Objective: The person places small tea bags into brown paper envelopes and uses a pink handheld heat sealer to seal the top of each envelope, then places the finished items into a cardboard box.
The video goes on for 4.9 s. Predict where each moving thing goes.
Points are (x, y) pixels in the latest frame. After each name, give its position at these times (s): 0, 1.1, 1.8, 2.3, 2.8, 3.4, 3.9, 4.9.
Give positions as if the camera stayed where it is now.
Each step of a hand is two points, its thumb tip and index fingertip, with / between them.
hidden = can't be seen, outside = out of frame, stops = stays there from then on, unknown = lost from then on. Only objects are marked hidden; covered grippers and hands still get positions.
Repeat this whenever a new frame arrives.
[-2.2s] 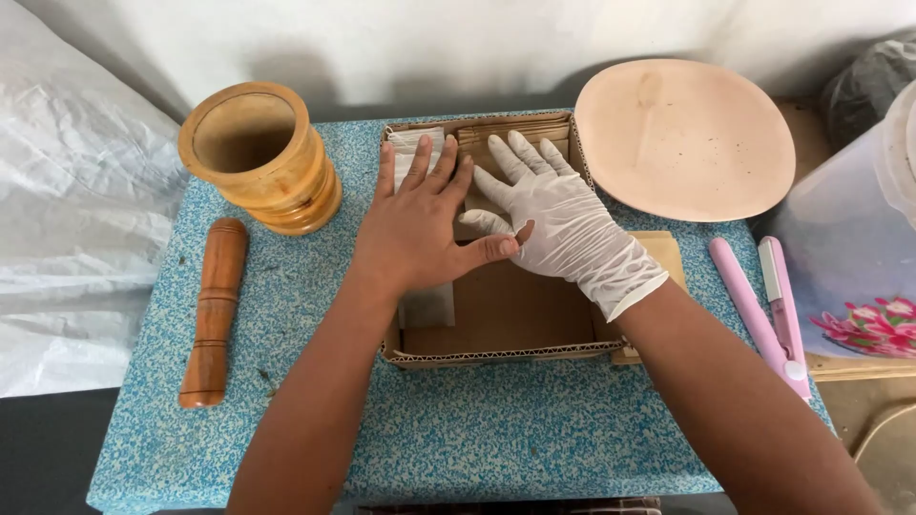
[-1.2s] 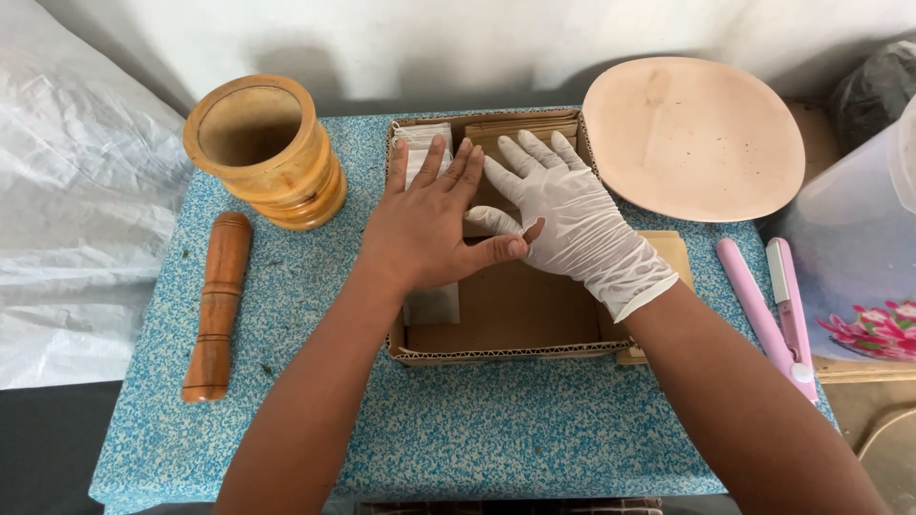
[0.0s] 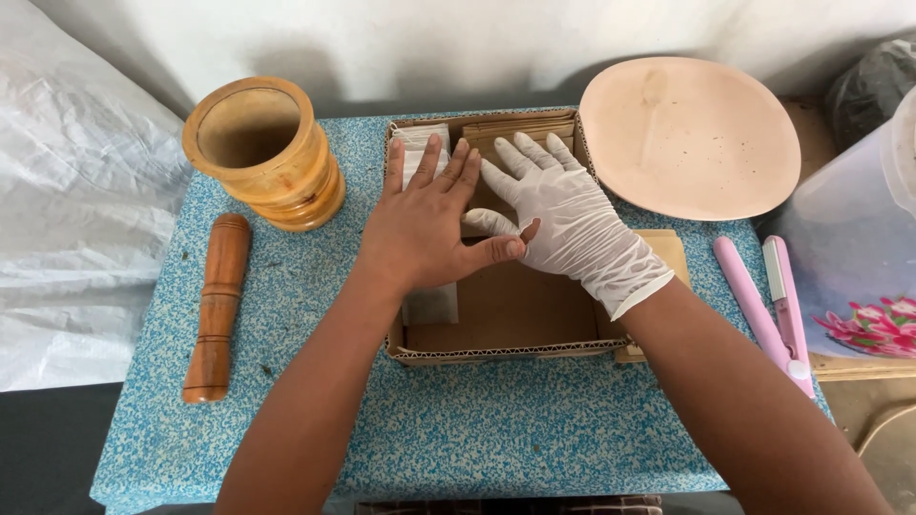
pink handheld heat sealer: (769, 316) (769, 316) (769, 316) (769, 316) (769, 316) (769, 316) (769, 316) (790, 303)
small white tea bag: hidden hidden (438, 250) (438, 246) (435, 245) (500, 211) (506, 185) (506, 183)
left hand: (525, 247)/(478, 152) (416, 265)/(405, 255) (404, 239)/(407, 244) (405, 246)/(407, 249) (406, 239)/(408, 245) (482, 189)/(479, 184) (480, 171)/(481, 158) (674, 238)/(656, 122)
right hand: (474, 219)/(481, 157) (468, 256)/(461, 231) (453, 263)/(460, 244) (455, 258)/(468, 246) (452, 237)/(455, 228) (520, 189)/(496, 135) (525, 168)/(511, 133) (644, 214)/(672, 152)

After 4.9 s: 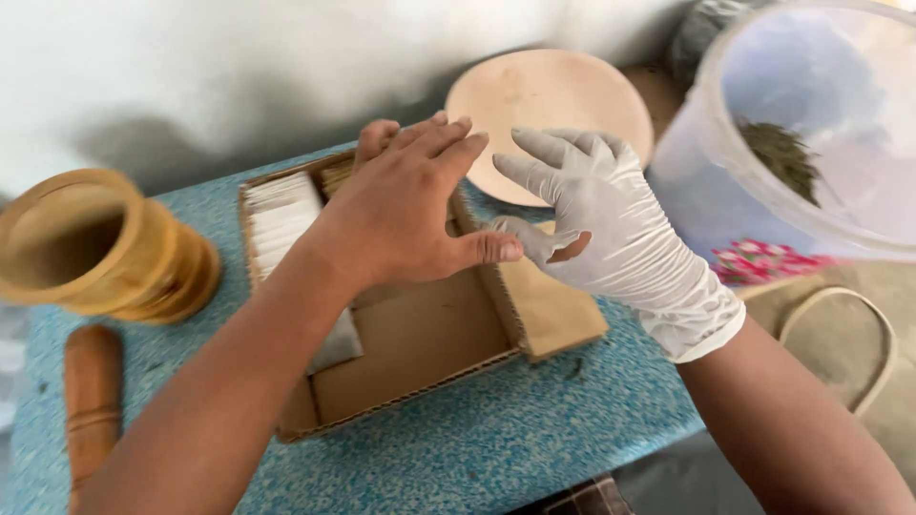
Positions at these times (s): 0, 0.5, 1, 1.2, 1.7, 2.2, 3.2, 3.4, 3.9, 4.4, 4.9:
pink handheld heat sealer: (650, 260) (663, 261) (662, 265) (682, 247) (494, 173) (383, 162) (385, 211) (384, 214) (387, 213) (384, 220) (382, 221)
small white tea bag: (376, 216) (376, 215) (376, 215) (376, 215) (376, 215) (376, 215) (356, 252) stops
left hand: (519, 249)/(483, 135) (645, 315)/(644, 237) (625, 268)/(630, 248) (634, 244)/(641, 225) (447, 223)/(452, 180) (352, 224)/(334, 183) (318, 240)/(292, 239) (318, 241)/(277, 249) (341, 246)/(334, 250) (344, 243)/(339, 236) (344, 242)/(339, 235)
right hand: (495, 227)/(503, 162) (643, 289)/(660, 241) (674, 298)/(679, 266) (696, 294)/(709, 236) (511, 201)/(508, 132) (395, 182)/(383, 132) (387, 227)/(371, 182) (385, 229)/(372, 191) (380, 228)/(375, 187) (378, 236)/(369, 192) (374, 238)/(367, 191)

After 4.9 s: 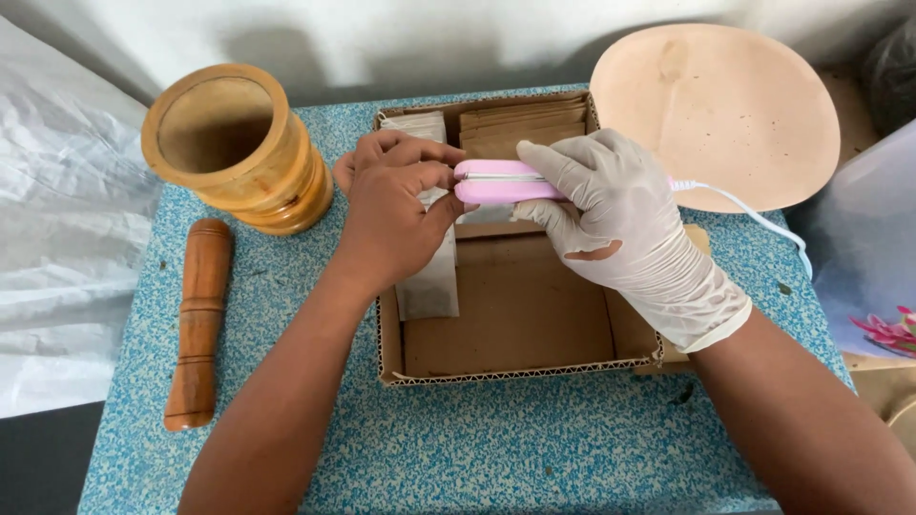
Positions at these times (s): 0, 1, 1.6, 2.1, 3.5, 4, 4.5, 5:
right hand: (517, 198)/(525, 145) (515, 199)/(524, 147) (515, 200)/(523, 149) (517, 201)/(523, 147) (509, 206)/(491, 138) (529, 191)/(535, 132) (500, 207)/(502, 119) (501, 229)/(490, 131)

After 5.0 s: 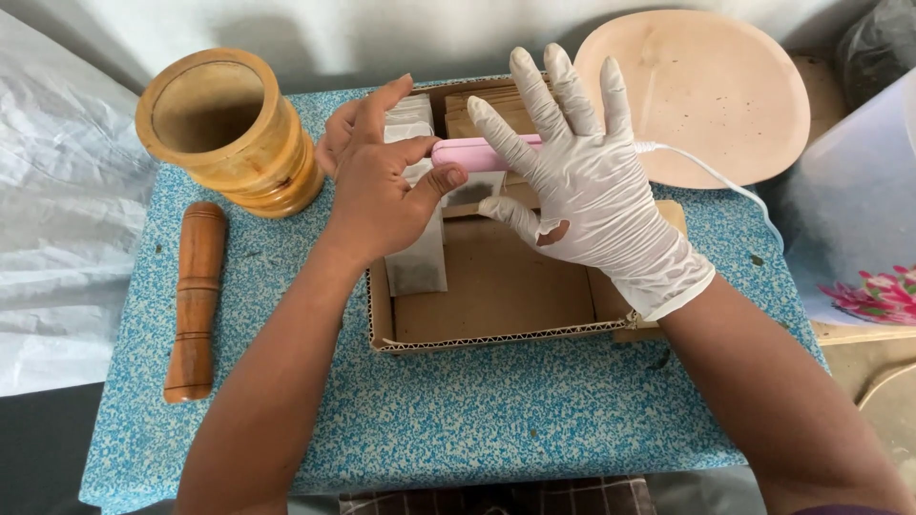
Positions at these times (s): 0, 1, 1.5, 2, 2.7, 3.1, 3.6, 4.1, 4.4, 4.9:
right hand: (485, 200)/(471, 104) (479, 205)/(475, 104) (481, 205)/(475, 104) (473, 210)/(474, 104) stops

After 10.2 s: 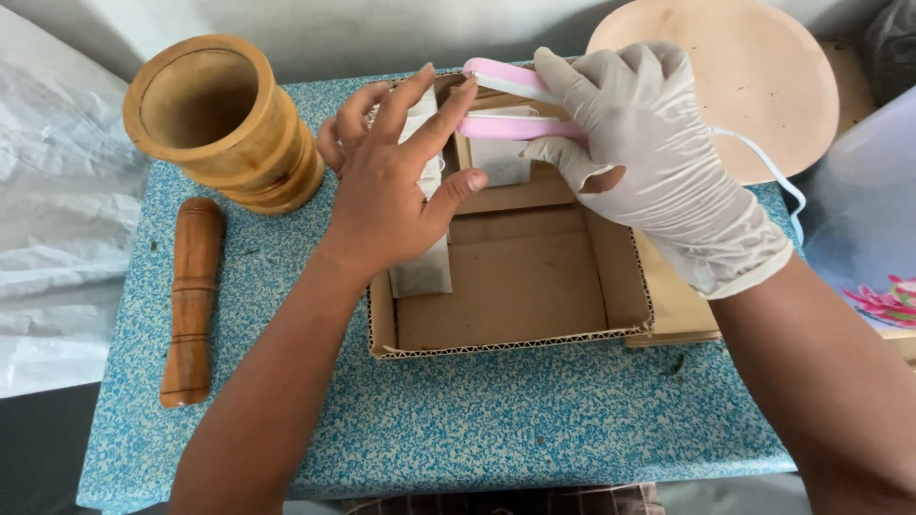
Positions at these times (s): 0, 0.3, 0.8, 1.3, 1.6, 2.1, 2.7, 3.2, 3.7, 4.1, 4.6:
pink handheld heat sealer: (551, 106) (645, 141) (848, 226) (803, 261) (836, 270) (799, 280) stops
brown paper envelope: (673, 293) (673, 293) (673, 293) (673, 293) (673, 293) (672, 274) (735, 117) (470, 128) (476, 133) (457, 130) (471, 130)
left hand: (483, 174)/(468, 93) (588, 178)/(584, 65) (761, 214)/(797, 169) (760, 268)/(733, 246) (740, 233)/(727, 236) (648, 199)/(657, 209) (665, 67)/(652, 70) (477, 224)/(465, 57) (489, 191)/(501, 102) (481, 189)/(474, 78) (484, 190)/(475, 70)
right hand: (551, 137)/(542, 61) (615, 184)/(648, 83) (770, 256)/(834, 246) (745, 290)/(790, 258) (794, 275)/(841, 231) (710, 276)/(743, 241) (758, 190)/(821, 93) (488, 114)/(498, 44) (487, 118)/(505, 52) (507, 110)/(494, 66) (536, 113)/(504, 29)

